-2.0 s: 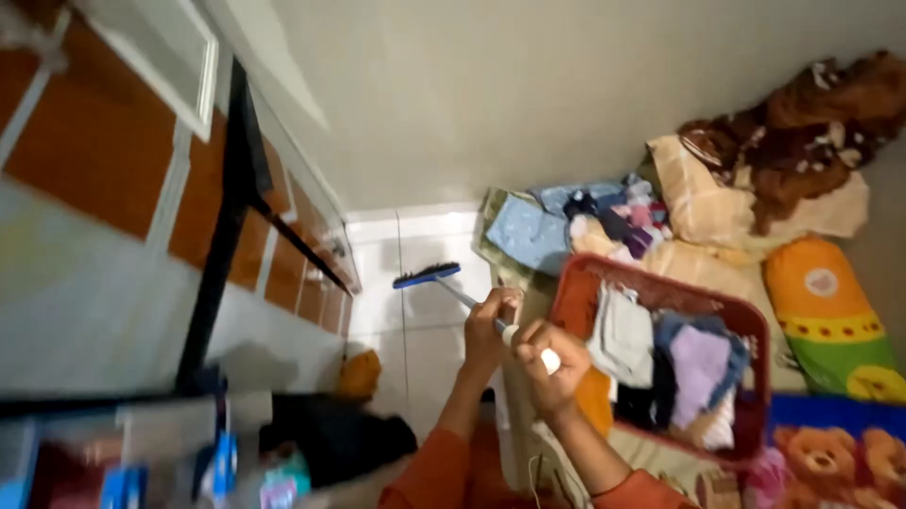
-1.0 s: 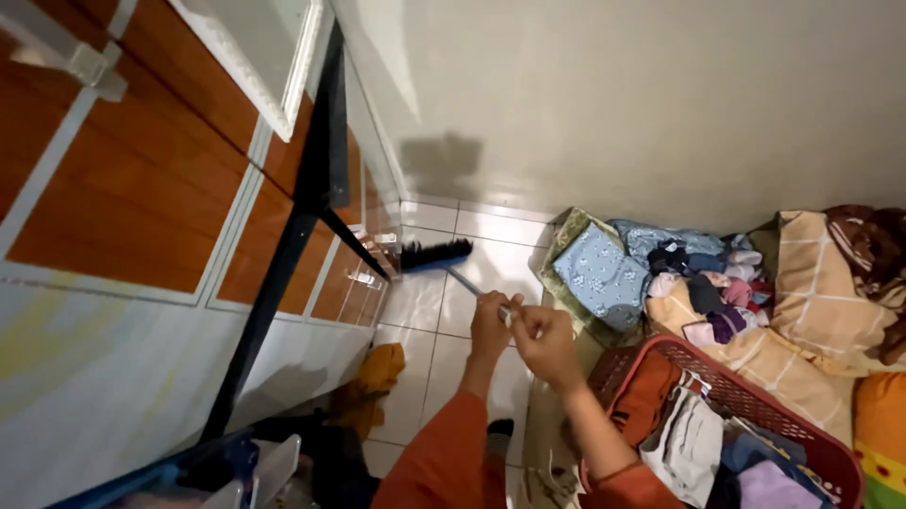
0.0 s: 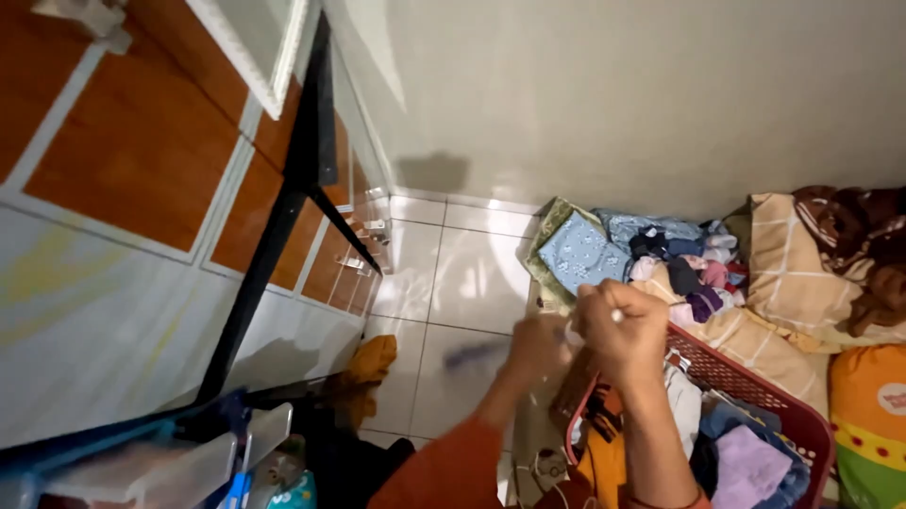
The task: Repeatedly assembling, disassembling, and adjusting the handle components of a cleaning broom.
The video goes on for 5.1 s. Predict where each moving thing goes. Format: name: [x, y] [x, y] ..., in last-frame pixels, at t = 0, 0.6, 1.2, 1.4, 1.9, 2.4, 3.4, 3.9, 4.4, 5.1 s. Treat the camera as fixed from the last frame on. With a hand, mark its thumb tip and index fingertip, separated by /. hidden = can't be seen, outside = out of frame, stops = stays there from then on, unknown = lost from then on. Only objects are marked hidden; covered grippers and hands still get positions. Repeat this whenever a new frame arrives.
blue broom with black bristles: [512, 344] [520, 264] [567, 409] outside outside outside outside outside outside outside
left hand: [568, 341]/[567, 333] [550, 311]/[546, 284] [614, 442]/[613, 423] outside/[618, 507] outside outside outside outside outside outside
right hand: [586, 289]/[595, 328] [538, 311]/[544, 329] [626, 448]/[618, 470] outside outside outside outside outside outside outside

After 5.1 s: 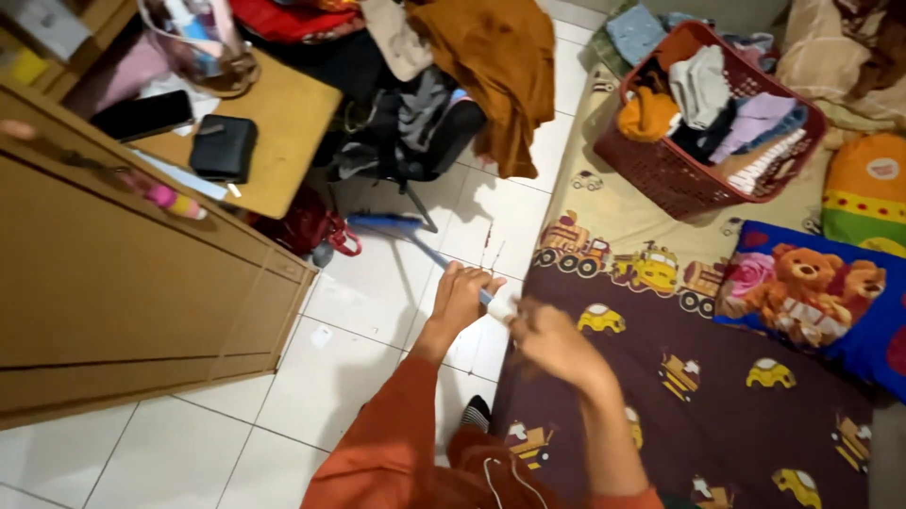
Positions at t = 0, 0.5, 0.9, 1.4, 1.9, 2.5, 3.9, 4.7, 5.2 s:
blue broom with black bristles: [436, 257] [365, 228] [332, 213] [342, 218] [389, 262] [364, 386] [323, 284] [279, 499] [228, 445]
left hand: [501, 280]/[489, 288] [317, 285]/[316, 248] [249, 298]/[249, 267] [262, 299]/[263, 269] [299, 345]/[298, 314] [447, 394]/[420, 352] [338, 356]/[358, 316] [397, 464]/[391, 465] [310, 442]/[296, 453]
right hand: [513, 322]/[509, 311] [364, 282]/[386, 272] [347, 252]/[359, 243] [384, 261]/[388, 244] [439, 306]/[444, 288] [453, 374]/[441, 361] [325, 352]/[339, 350] outside [216, 498]/outside

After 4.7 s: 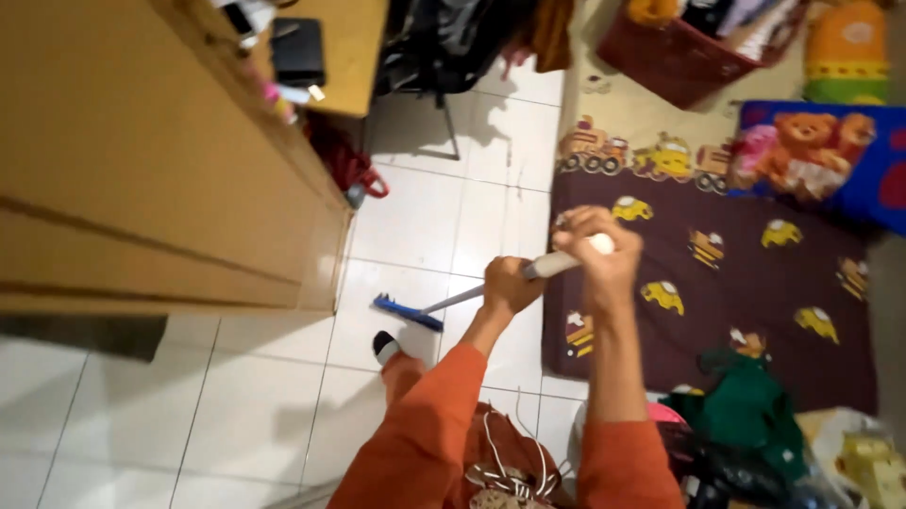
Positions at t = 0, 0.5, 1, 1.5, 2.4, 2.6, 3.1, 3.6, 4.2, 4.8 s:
blue broom with black bristles: [470, 294] [398, 276] [338, 268] [358, 315] [466, 227] [491, 262] [547, 149] [526, 214] [556, 293] [536, 371]
left hand: [545, 272]/[536, 278] [456, 278]/[439, 296] [401, 271]/[391, 276] [446, 292]/[443, 293] [517, 241]/[503, 250] [538, 275]/[529, 282] [590, 204]/[589, 191] [542, 279]/[543, 278] [540, 402]/[571, 418] [476, 405]/[478, 446]
right hand: [560, 238]/[569, 251] [428, 289]/[433, 316] [367, 282]/[361, 294] [426, 267]/[434, 305] [525, 242]/[523, 274] [546, 248]/[542, 280] [627, 159]/[611, 188] [621, 195]/[595, 210] [628, 440]/[607, 435] [503, 476]/[484, 462]

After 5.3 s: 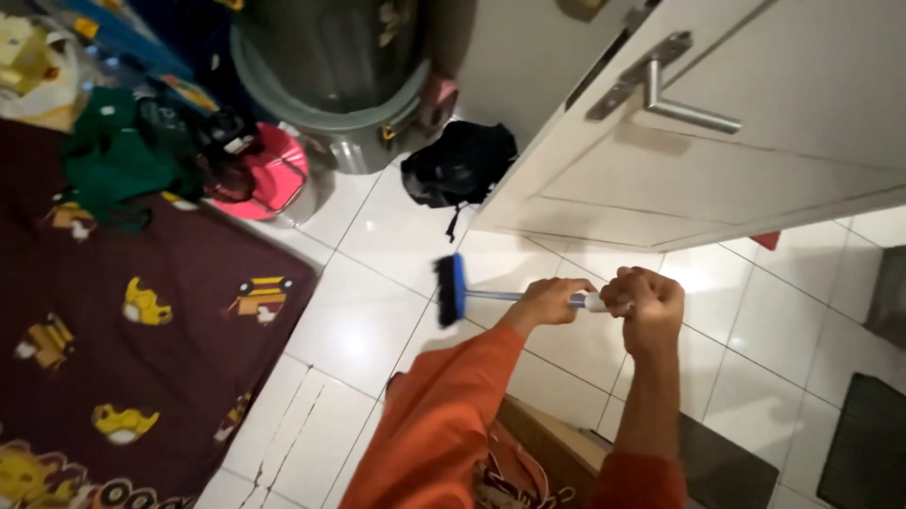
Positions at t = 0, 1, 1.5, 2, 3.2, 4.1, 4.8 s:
blue broom with black bristles: [504, 296] [378, 217] [281, 136] [274, 125] [179, 213] [317, 244] [539, 280]
left hand: [566, 310]/[591, 292] [438, 267]/[448, 261] [379, 176]/[381, 169] [341, 172]/[347, 165] [273, 241]/[278, 234] [409, 254]/[414, 244] [558, 305]/[553, 311]
right hand: [634, 277]/[621, 290] [427, 208]/[408, 233] [357, 125]/[355, 139] [323, 152]/[313, 167] [258, 226]/[256, 248] [377, 247]/[383, 264] [512, 283]/[535, 309]

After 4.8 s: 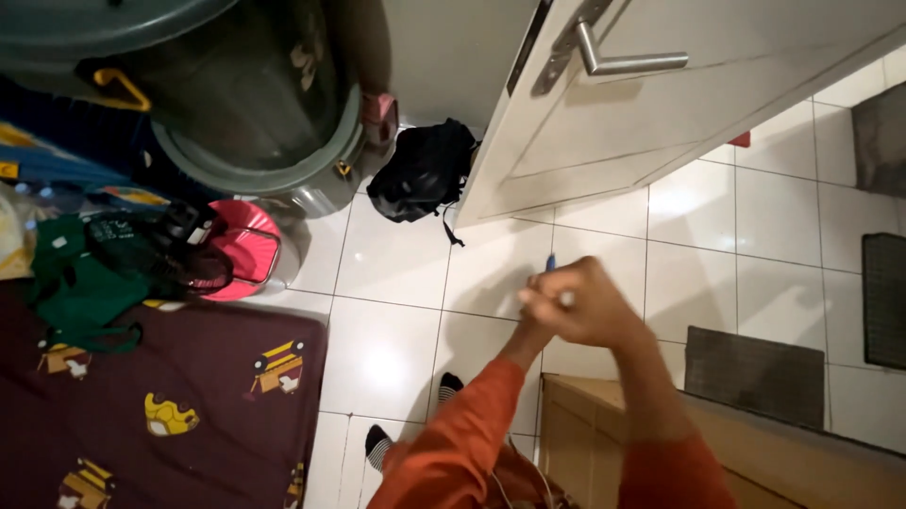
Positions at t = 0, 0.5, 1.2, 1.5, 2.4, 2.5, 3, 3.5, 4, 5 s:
blue broom with black bristles: [551, 271] [422, 250] [523, 227] [535, 261] outside [492, 474] outside [645, 479] [662, 474] [672, 305]
left hand: [576, 285]/[572, 291] [484, 279]/[483, 276] [575, 289]/[583, 283] [528, 335]/[539, 330] outside [450, 508]/outside outside outside outside [630, 370]/[646, 362]
right hand: [529, 291]/[560, 309] [526, 275]/[522, 291] [665, 226]/[654, 245] [556, 321]/[542, 352] outside outside outside outside outside [725, 327]/[709, 359]

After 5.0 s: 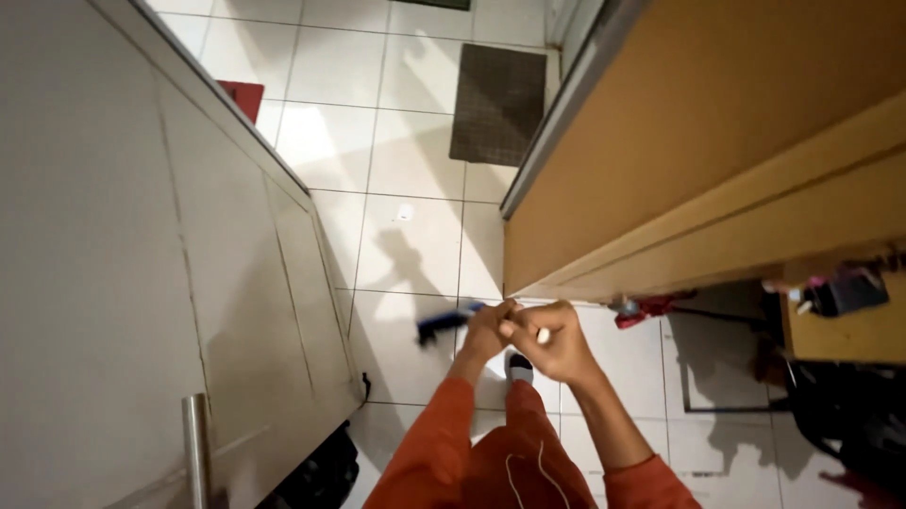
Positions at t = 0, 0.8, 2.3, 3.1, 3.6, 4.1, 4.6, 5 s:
blue broom with black bristles: [470, 314] [448, 432] [362, 158] [415, 152] [341, 55] [304, 35] [256, 32] [241, 24]
left hand: [527, 325]/[517, 305] [463, 363]/[461, 356] [425, 165]/[427, 150] [478, 160]/[476, 156] [401, 88]/[404, 89] [360, 78]/[359, 72] [320, 59]/[321, 56] [312, 48]/[312, 54]
right hand: [505, 327]/[537, 346] [448, 315]/[463, 326] [386, 102]/[416, 103] [408, 91]/[440, 79] [385, 59]/[423, 73] outside/[339, 10] outside outside

